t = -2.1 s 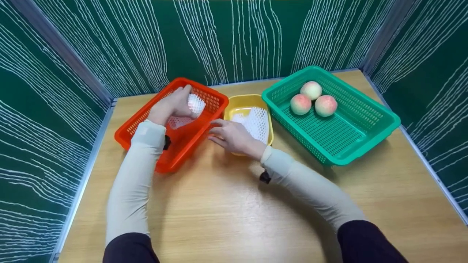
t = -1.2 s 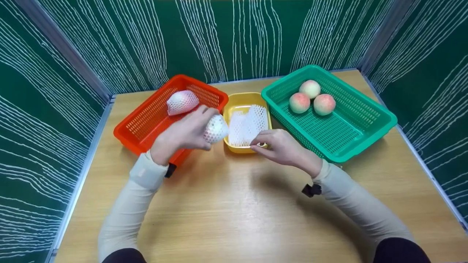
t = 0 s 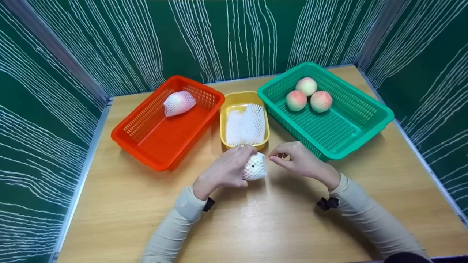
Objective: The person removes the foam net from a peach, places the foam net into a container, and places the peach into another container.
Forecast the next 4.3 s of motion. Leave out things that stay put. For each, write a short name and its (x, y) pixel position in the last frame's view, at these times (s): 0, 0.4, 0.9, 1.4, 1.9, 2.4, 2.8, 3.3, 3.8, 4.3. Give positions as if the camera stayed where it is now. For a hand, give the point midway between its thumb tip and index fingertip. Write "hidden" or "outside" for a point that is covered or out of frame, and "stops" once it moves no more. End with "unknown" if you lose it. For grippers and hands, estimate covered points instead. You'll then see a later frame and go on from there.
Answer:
pink peach: (252, 167) (252, 168) (253, 169) (253, 168) (256, 163) (261, 162) (261, 162) (262, 163) (253, 165) (252, 167)
white foam net: (253, 167) (254, 168) (255, 169) (254, 168) (255, 163) (257, 161) (257, 161) (262, 163) (254, 165) (254, 167)
left hand: (261, 166) (262, 168) (262, 169) (262, 169) (265, 163) (255, 155) (257, 154) (277, 157) (262, 160) (261, 164)
right hand: (278, 157) (278, 162) (278, 165) (278, 166) (280, 164) (284, 163) (287, 162) (286, 162) (283, 163) (282, 166)

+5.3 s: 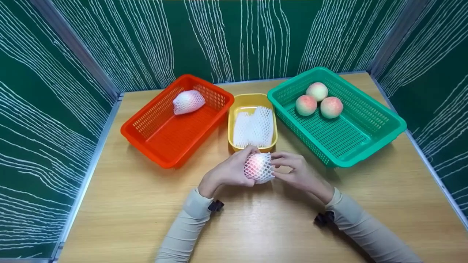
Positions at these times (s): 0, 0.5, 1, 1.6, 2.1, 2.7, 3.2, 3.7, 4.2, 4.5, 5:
pink peach: (257, 167) (259, 168) (258, 168) (262, 165) (268, 165) (277, 166) (287, 165) (289, 165) (292, 165) stops
white foam net: (259, 167) (260, 169) (260, 170) (259, 167) (260, 166) (255, 166) (251, 162) (247, 137) (245, 115) (244, 112) (247, 118)
left hand: (267, 167) (269, 166) (270, 166) (251, 161) (251, 161) (246, 159) (242, 158) (240, 141) (242, 124) (246, 121) (256, 127)
right hand: (279, 167) (271, 171) (270, 170) (276, 168) (283, 168) (290, 168) (301, 167) (300, 165) (303, 165) stops

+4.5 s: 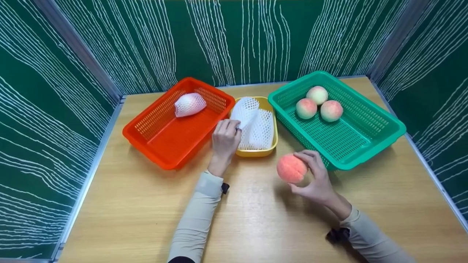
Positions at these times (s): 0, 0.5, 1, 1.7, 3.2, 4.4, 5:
pink peach: (292, 169) (293, 169) (293, 169) (293, 171) (316, 128) (314, 86) (308, 87)
white foam net: (244, 115) (247, 120) (249, 124) stops
left hand: (247, 123) (257, 129) (267, 132) (272, 140) (301, 142) (326, 142) (326, 142)
right hand: (301, 168) (304, 169) (301, 168) (301, 170) (322, 126) (323, 83) (316, 84)

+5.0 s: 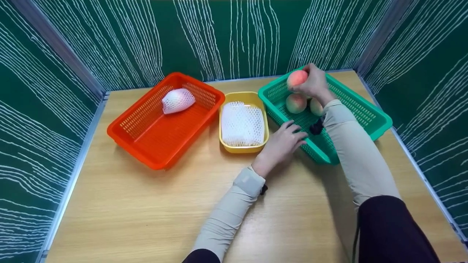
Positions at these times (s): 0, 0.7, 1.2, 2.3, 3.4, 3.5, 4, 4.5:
left hand: (316, 137) (316, 137) (316, 137) (311, 141) (240, 145) (233, 145) (215, 138) (195, 122)
right hand: (306, 78) (302, 80) (302, 78) (298, 91) (286, 136) (284, 137) (281, 140) (273, 151)

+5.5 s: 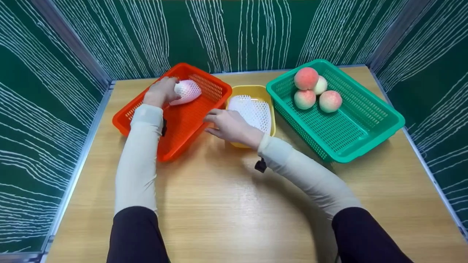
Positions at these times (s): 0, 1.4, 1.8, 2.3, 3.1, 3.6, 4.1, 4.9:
pale pink peach: (185, 91) (186, 94) (186, 90) (183, 87) (214, 121) (239, 149) (249, 159) (253, 164)
white foam net: (186, 91) (189, 93) (190, 90) (187, 87) (217, 120) (244, 149) (253, 159) (256, 165)
left hand: (191, 89) (197, 91) (197, 87) (195, 88) (224, 119) (246, 147) (257, 156) (261, 163)
right hand: (212, 125) (208, 124) (208, 125) (213, 127) (244, 148) (268, 156) (277, 161) (281, 166)

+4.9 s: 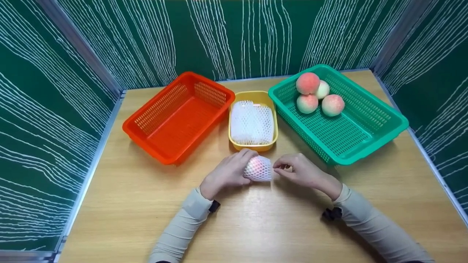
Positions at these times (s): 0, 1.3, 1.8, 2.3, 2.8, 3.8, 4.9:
left hand: (264, 166) (234, 158) (249, 157) (271, 154) (265, 165) (261, 158) (267, 162)
right hand: (283, 169) (292, 165) (293, 168) (290, 169) (288, 170) (286, 163) (273, 164)

